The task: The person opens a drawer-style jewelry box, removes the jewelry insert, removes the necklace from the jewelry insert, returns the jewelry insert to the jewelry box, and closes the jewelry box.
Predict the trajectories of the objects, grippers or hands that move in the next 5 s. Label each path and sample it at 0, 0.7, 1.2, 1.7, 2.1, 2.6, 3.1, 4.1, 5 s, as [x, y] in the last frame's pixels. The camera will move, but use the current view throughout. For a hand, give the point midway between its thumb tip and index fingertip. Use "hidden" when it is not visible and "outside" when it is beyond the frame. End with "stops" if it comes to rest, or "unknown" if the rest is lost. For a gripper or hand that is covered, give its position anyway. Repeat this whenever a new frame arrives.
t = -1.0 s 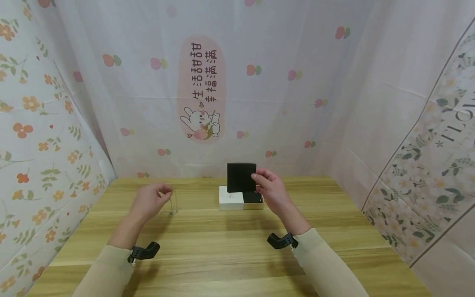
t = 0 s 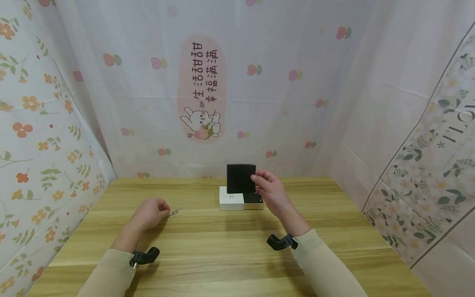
black square jewelry insert: [241, 179] [242, 177] [243, 178] [244, 179] [244, 180] [246, 179] [250, 177] [257, 181] [258, 188]
left hand: [170, 214] [178, 207] [201, 200] [221, 201] [229, 203] stops
right hand: [254, 176] [254, 175] [255, 176] [256, 177] [257, 178] [259, 177] [262, 174] [268, 177] [268, 187]

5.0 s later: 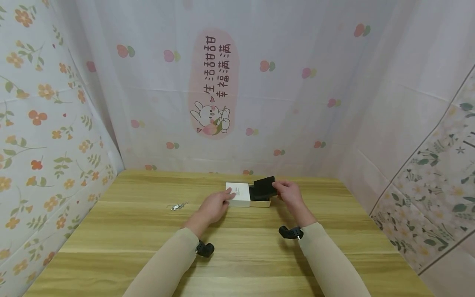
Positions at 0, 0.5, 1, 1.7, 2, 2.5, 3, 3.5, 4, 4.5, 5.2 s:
black square jewelry insert: [265, 186] [266, 189] [264, 190] [259, 191] stops
right hand: [276, 185] [277, 188] [276, 189] [268, 188] [269, 191] [267, 195] [270, 190] [274, 194] [273, 198] stops

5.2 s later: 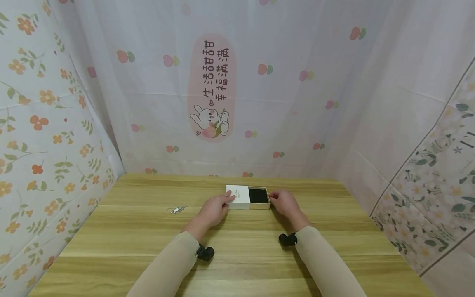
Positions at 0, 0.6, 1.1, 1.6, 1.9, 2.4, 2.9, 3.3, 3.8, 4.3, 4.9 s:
right hand: [272, 200] [272, 199] [271, 200] [271, 200] [270, 199] [268, 199] [266, 199] [266, 199] [266, 199] [265, 199] [261, 199]

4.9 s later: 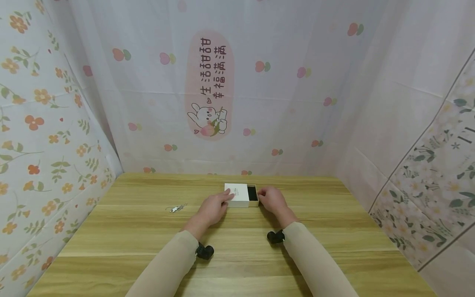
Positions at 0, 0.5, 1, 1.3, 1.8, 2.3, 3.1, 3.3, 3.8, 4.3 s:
white drawer-style jewelry box: [237, 196] [238, 195] [237, 195] [237, 195] [236, 195] [237, 195] [237, 194] [236, 194] [236, 193] [230, 184]
left hand: [232, 199] [233, 199] [233, 199] [233, 199] [233, 200] [233, 199] [234, 200] [234, 201] [251, 210] [244, 199]
right hand: [260, 197] [260, 196] [257, 196] [254, 197] [251, 197] [251, 197] [252, 198] [257, 198] [266, 199] [266, 198]

